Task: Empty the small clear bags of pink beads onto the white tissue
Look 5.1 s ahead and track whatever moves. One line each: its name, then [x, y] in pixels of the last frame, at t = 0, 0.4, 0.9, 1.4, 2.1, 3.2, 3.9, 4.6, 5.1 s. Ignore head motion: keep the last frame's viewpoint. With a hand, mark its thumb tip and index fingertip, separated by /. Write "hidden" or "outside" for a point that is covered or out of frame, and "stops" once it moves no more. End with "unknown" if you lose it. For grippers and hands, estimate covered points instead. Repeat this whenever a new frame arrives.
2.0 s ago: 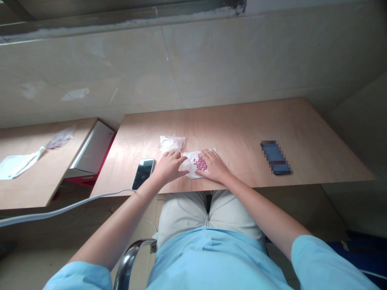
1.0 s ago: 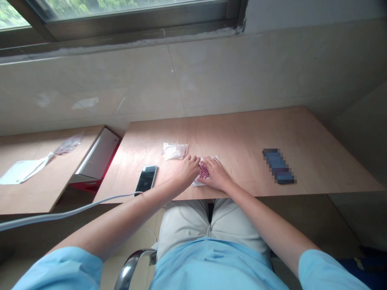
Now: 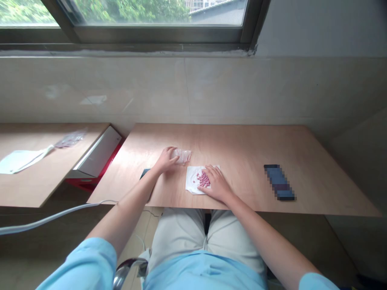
left hand: [178, 156]/[177, 148] [181, 160]/[179, 149] [186, 160]/[180, 147] [183, 162]/[181, 150] [206, 282]/[210, 242] outside/[221, 270] outside/[220, 268] outside/[221, 271] outside/[220, 276]
right hand: [200, 188]/[203, 171] [199, 187]/[202, 170] [199, 186]/[203, 169] [238, 196]/[228, 189] [206, 285]/[196, 253] outside/[188, 261] outside/[188, 258] outside/[188, 261] outside/[187, 261]

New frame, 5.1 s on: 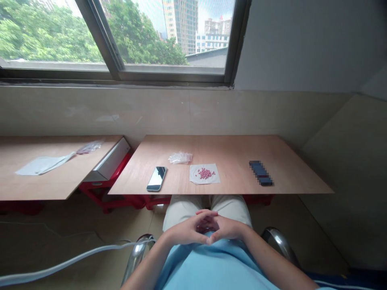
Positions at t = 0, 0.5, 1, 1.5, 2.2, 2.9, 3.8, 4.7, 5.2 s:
small clear plastic zip bag: hidden hidden hidden hidden hidden [178, 154] [210, 191] [202, 200] [204, 216]
left hand: [211, 245]/[218, 215] [206, 213]/[216, 208] [209, 214]/[217, 209] [211, 215]/[220, 210] [186, 184]/[193, 179] [182, 158]/[180, 151] [215, 205]/[213, 182] [206, 205]/[204, 203] [202, 214]/[204, 210]
right hand: [212, 246]/[196, 215] [208, 210]/[198, 213] [207, 210]/[198, 213] [207, 209]/[199, 212] [214, 201]/[211, 203] [213, 195]/[212, 197] [210, 196]/[210, 196] [208, 205]/[201, 207] [207, 223]/[206, 222]

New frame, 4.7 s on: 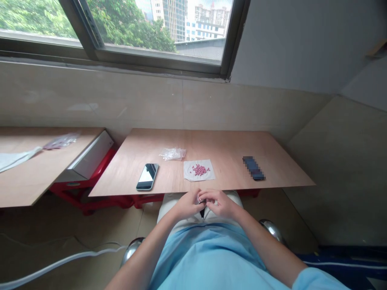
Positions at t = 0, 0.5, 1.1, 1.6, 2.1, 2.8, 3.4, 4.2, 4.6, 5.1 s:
small clear plastic zip bag: [200, 199] [202, 215] [200, 205] [192, 189] [190, 183] [189, 181] [190, 182] [189, 181] [190, 181] [190, 188]
left hand: [205, 204]/[202, 202] [200, 213]/[202, 209] [197, 203]/[201, 197] [191, 192]/[193, 190] [197, 184]/[195, 184] [196, 183]/[194, 183] [197, 183]/[196, 181] [198, 182]/[196, 180] [198, 183]/[195, 181] [195, 179]/[196, 173]
right hand: [208, 204]/[200, 207] [205, 222]/[205, 221] [200, 213]/[195, 207] [210, 177]/[205, 174] [210, 170]/[210, 171] [211, 168]/[209, 167] [211, 165]/[209, 166] [212, 170]/[208, 167] [209, 163]/[207, 165] [210, 168]/[208, 166]

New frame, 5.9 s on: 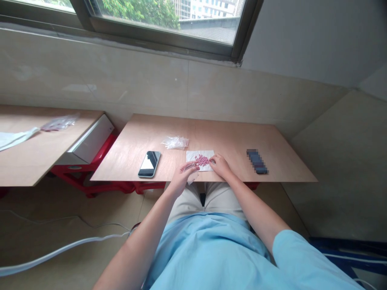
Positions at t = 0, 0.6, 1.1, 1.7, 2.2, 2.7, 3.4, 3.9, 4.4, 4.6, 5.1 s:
left hand: [198, 167]/[199, 163] [201, 169]/[201, 165] [200, 168]/[199, 162] [196, 172]/[196, 167] [195, 174]/[195, 169] [197, 174]/[196, 171] [190, 163]/[193, 158] [198, 170]/[198, 165] [194, 164]/[197, 161] [194, 163]/[196, 160] [200, 169]/[201, 166]
right hand: [211, 162]/[209, 162] [200, 159]/[200, 160] [212, 163]/[211, 161] [209, 163]/[209, 161] [209, 160]/[208, 159] [211, 153]/[211, 155] [212, 164]/[211, 161] [205, 152]/[203, 153] [209, 162]/[209, 163] [208, 167]/[209, 167] [208, 156]/[207, 158]

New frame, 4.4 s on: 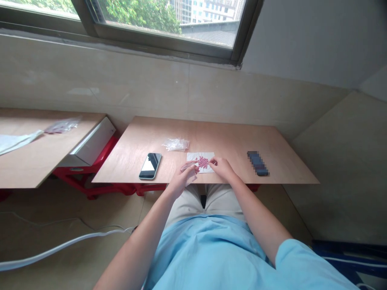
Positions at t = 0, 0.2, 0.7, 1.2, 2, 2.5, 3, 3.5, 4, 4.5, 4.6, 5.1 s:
small clear plastic zip bag: [190, 176] [191, 175] [193, 177] [194, 178] [193, 178] [193, 178] [195, 177] [195, 178] [195, 178] [202, 182] [204, 181] [207, 182]
left hand: [195, 165]/[197, 162] [194, 164]/[196, 161] [200, 170]/[201, 167] [199, 169]/[201, 165] [194, 165]/[198, 162] [197, 167]/[200, 164] [197, 166]/[200, 163] [196, 164]/[200, 162] [196, 165]/[198, 163] [207, 175]/[205, 176] [208, 176]/[206, 177] [211, 178]/[208, 179]
right hand: [210, 163]/[209, 164] [208, 168]/[210, 167] [208, 157]/[207, 159] [205, 162]/[204, 164] [198, 181]/[196, 184] [198, 181]/[196, 182] [195, 184]/[196, 183] [194, 187]/[193, 186] [193, 186]/[192, 185] [208, 177]/[206, 177] [210, 177]/[207, 178] [212, 178]/[210, 180]

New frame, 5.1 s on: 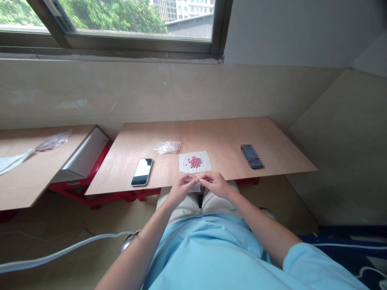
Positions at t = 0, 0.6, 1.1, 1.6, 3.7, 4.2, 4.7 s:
small clear plastic zip bag: [195, 185] [196, 183] [196, 184] [193, 179] [225, 134] [229, 136] [229, 136]
left hand: [198, 181]/[197, 182] [198, 181]/[198, 182] [194, 179]/[193, 182] [179, 175]/[180, 178] [186, 178]/[187, 177] [163, 150]/[166, 142] [162, 151]/[167, 142]
right hand: [200, 180]/[198, 183] [200, 181]/[199, 184] [199, 179]/[201, 184] [203, 173]/[205, 179] [225, 139]/[226, 139] [223, 154]/[222, 153] [221, 139]/[221, 135]

